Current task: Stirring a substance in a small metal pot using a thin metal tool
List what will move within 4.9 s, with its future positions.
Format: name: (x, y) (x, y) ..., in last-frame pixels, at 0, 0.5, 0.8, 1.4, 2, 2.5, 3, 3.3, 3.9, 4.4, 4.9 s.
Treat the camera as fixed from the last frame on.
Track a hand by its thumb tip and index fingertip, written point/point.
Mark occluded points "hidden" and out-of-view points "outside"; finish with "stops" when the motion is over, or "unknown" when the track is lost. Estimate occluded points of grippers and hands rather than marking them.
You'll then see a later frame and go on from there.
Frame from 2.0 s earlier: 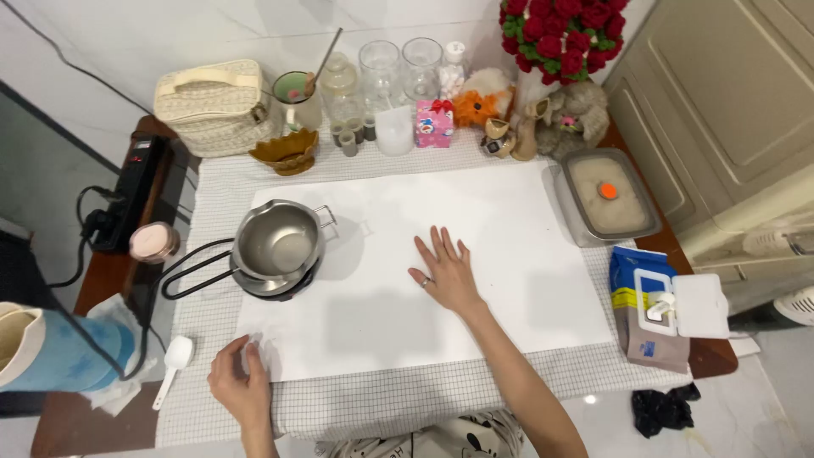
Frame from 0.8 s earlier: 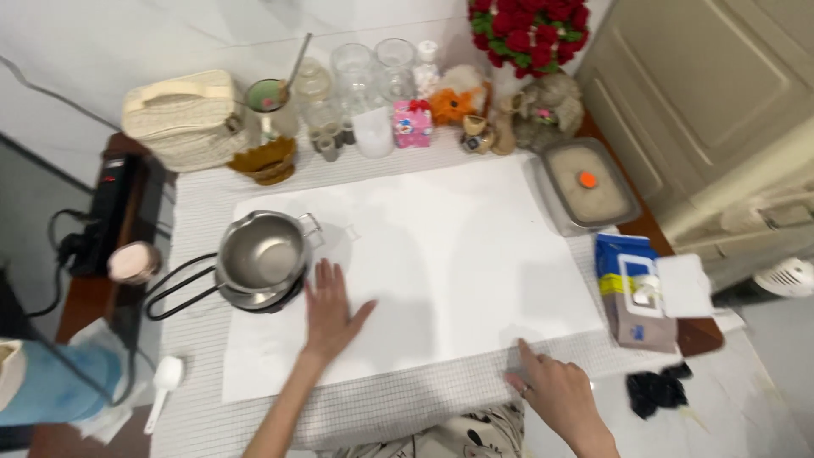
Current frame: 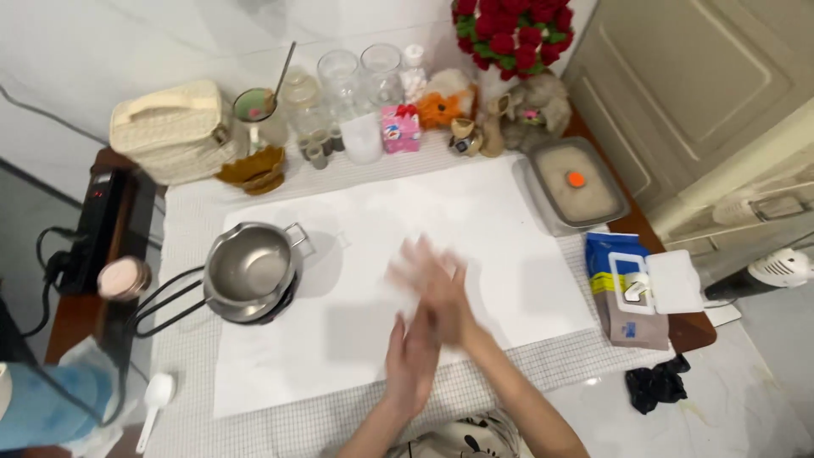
small steel pot with black loop handle: (249, 268) (249, 268) (249, 268) (249, 268) (249, 268) (249, 268) (249, 268) (249, 268) (249, 268) (249, 268) (280, 259)
left hand: (400, 315)/(433, 290) (388, 324)/(388, 294) (375, 345)/(362, 305) (387, 355)/(377, 319) (385, 354)/(375, 320) (390, 355)/(376, 319) (388, 355)/(377, 319) (389, 355)/(374, 318) (488, 427)/(489, 440) (277, 323)/(275, 327) (241, 263)/(234, 264)
right hand: (417, 288)/(391, 265) (528, 262)/(479, 278) (408, 336)/(388, 298) (379, 354)/(379, 320) stops

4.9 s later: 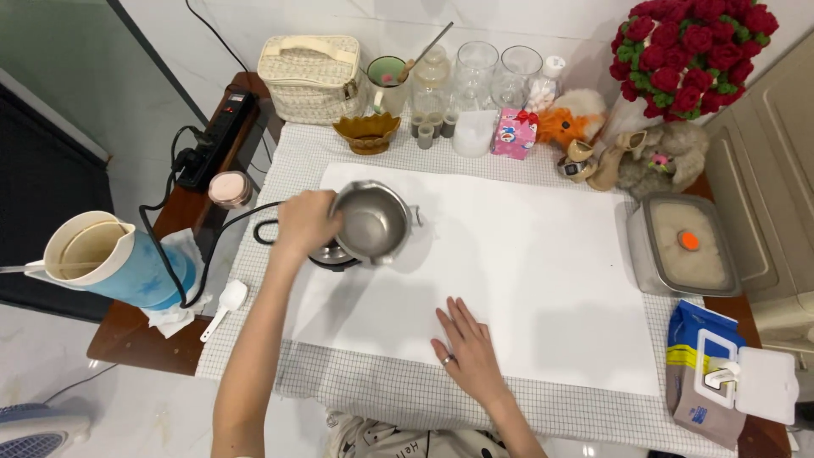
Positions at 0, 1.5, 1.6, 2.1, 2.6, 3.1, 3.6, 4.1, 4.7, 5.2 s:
small steel pot with black loop handle: (370, 223) (447, 282) (447, 282) (447, 282) (447, 282) (455, 283) (474, 256) (489, 262) (446, 252) (451, 259)
thin metal stirring tool: hidden hidden hidden (480, 263) (556, 272) (505, 271) (516, 263) (532, 278) (527, 259) (495, 279)
left hand: (337, 215)/(331, 213) (371, 61)/(373, 69) (373, 43)/(374, 33) (474, 238)/(492, 235) (451, 288)/(455, 251) (426, 267)/(434, 248) (461, 256)/(472, 250) (444, 294)/(434, 279) (437, 266)/(415, 241) (429, 265)/(419, 237)
right hand: (434, 342)/(438, 311) (531, 262)/(523, 259) (531, 268)/(524, 262) (514, 327)/(517, 303) (532, 259)/(525, 257) (496, 262)/(483, 254) (502, 263)/(505, 240) (520, 257)/(511, 263) (535, 263)/(519, 252) (482, 271)/(478, 270)

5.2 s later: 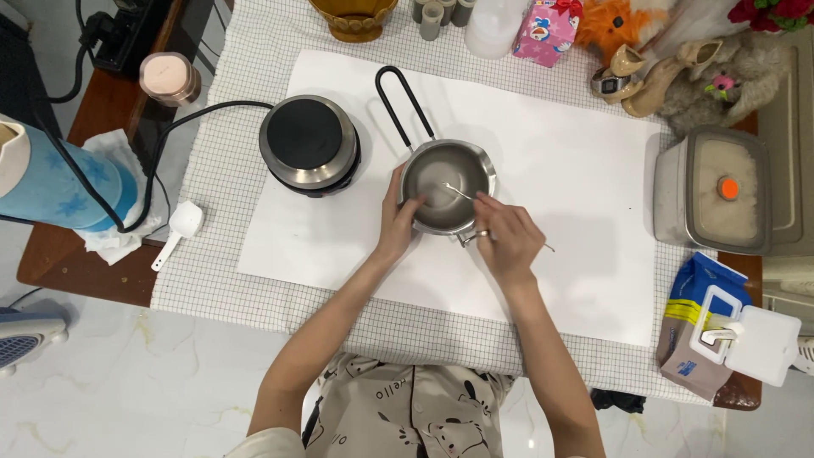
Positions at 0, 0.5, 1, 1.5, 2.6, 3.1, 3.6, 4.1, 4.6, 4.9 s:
small steel pot with black loop handle: (448, 187) (457, 201) (457, 203) (460, 202) (463, 204) (463, 206) stops
left hand: (422, 193)/(411, 157) (430, 193)/(433, 162) (429, 192)/(434, 163) (429, 192)/(435, 165) (430, 191)/(439, 165) (429, 192)/(437, 163) (430, 195)/(439, 165) stops
right hand: (484, 206)/(480, 204) (483, 213)/(471, 199) (478, 223)/(466, 213) (473, 218)/(470, 217) (471, 229)/(472, 224) (471, 232)/(472, 230) (474, 225)/(475, 229) (479, 228)/(479, 232) (481, 222)/(476, 227) (487, 214)/(483, 218)

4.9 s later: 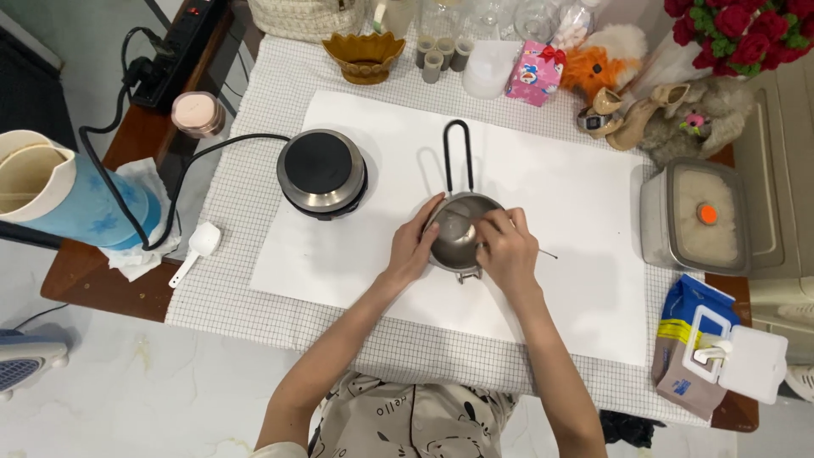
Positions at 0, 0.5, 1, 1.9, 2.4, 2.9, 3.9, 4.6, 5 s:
thin metal stirring tool: (504, 233) (508, 232) (506, 237) (500, 248) (497, 246) (500, 238) (500, 253) (504, 239) (497, 247)
right hand: (483, 237)/(480, 241) (489, 236)/(480, 234) (484, 239)/(477, 236) (478, 248)/(472, 242) (478, 248)/(470, 241) (484, 241)/(470, 229) (480, 251)/(473, 248) (480, 249)/(477, 245) (477, 256)/(472, 251)

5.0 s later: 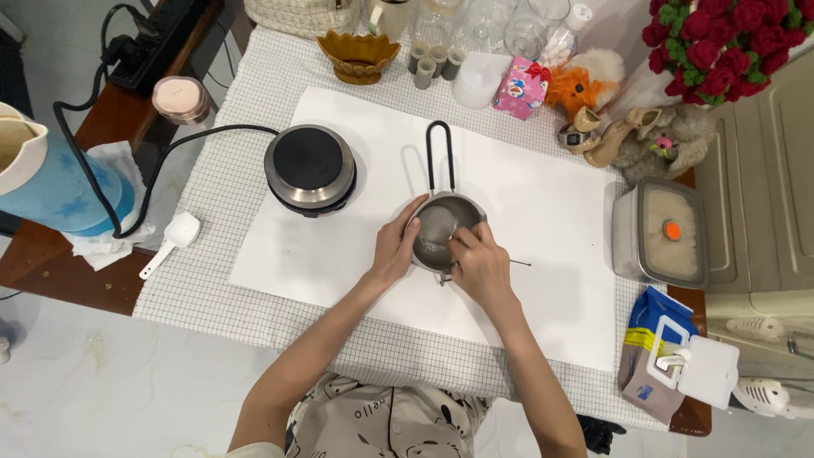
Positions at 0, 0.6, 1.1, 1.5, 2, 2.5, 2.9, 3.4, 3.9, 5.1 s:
thin metal stirring tool: (481, 252) (493, 251) (497, 248) (492, 236) (490, 232) (488, 231) (496, 247) (492, 250) (489, 249) (490, 233)
right hand: (460, 260)/(456, 255) (469, 255)/(466, 256) (470, 250)/(465, 252) (471, 233)/(465, 239) (466, 236)/(463, 237) (467, 230)/(465, 236) (467, 246)/(467, 252) (466, 250)/(461, 251) (468, 252)/(460, 252) (469, 232)/(462, 236)

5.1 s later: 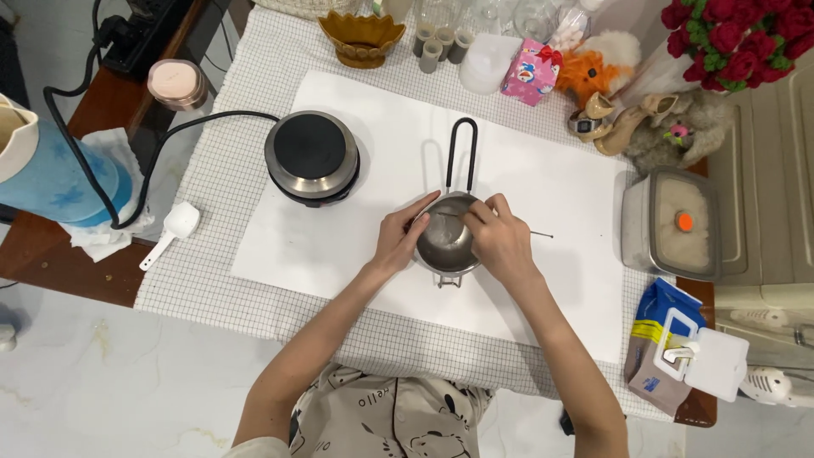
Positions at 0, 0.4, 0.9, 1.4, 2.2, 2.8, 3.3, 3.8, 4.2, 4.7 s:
thin metal stirring tool: (497, 224) (505, 235) (502, 230) (501, 236) (500, 243) (495, 238) (501, 237) (506, 233) (510, 247) (506, 246)
right hand: (476, 223)/(469, 227) (476, 230)/(470, 234) (478, 225)/(471, 232) (475, 238)/(467, 239) (472, 246)/(467, 247) (473, 242)/(466, 243) (475, 239)/(469, 241) (481, 238)/(476, 237) (487, 253)/(479, 249) (485, 261)/(474, 247)

